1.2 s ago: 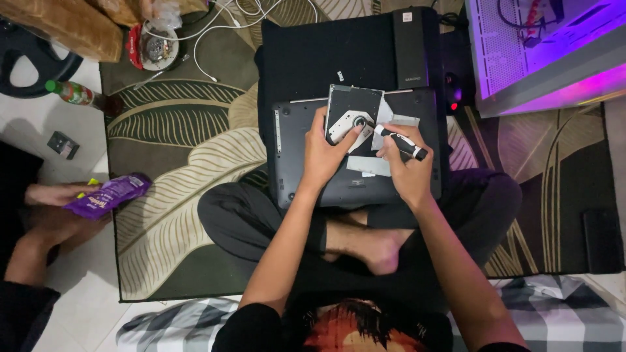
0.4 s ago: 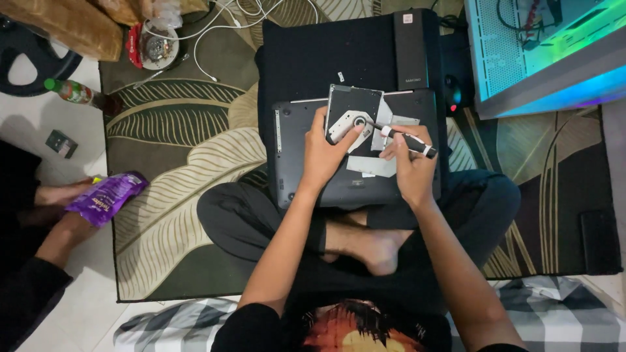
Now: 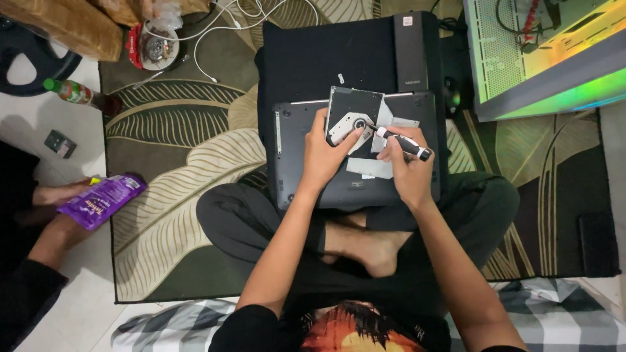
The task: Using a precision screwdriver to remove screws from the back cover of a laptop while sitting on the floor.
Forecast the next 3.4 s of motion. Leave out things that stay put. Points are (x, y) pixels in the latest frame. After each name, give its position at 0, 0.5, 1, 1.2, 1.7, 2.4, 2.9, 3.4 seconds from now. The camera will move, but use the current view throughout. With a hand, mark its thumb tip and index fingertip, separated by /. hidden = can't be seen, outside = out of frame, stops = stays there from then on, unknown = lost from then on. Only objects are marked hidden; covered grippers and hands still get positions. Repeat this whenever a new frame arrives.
black and white precision screwdriver: (403, 143) (404, 142) (411, 140) (408, 139) (405, 141) (409, 139) (405, 139) (415, 139)
left hand: (363, 131)/(339, 112) (361, 129)/(340, 113) (356, 122)/(342, 112) (364, 130)/(342, 111) (362, 130)/(341, 111) (364, 130)/(343, 111) (362, 128)/(342, 111) (349, 121)/(337, 108)
right hand: (392, 137)/(388, 129) (393, 137)/(389, 129) (405, 133)/(395, 129) (400, 131)/(391, 127) (395, 132)/(389, 127) (403, 133)/(396, 127) (398, 133)/(391, 124) (409, 131)/(398, 129)

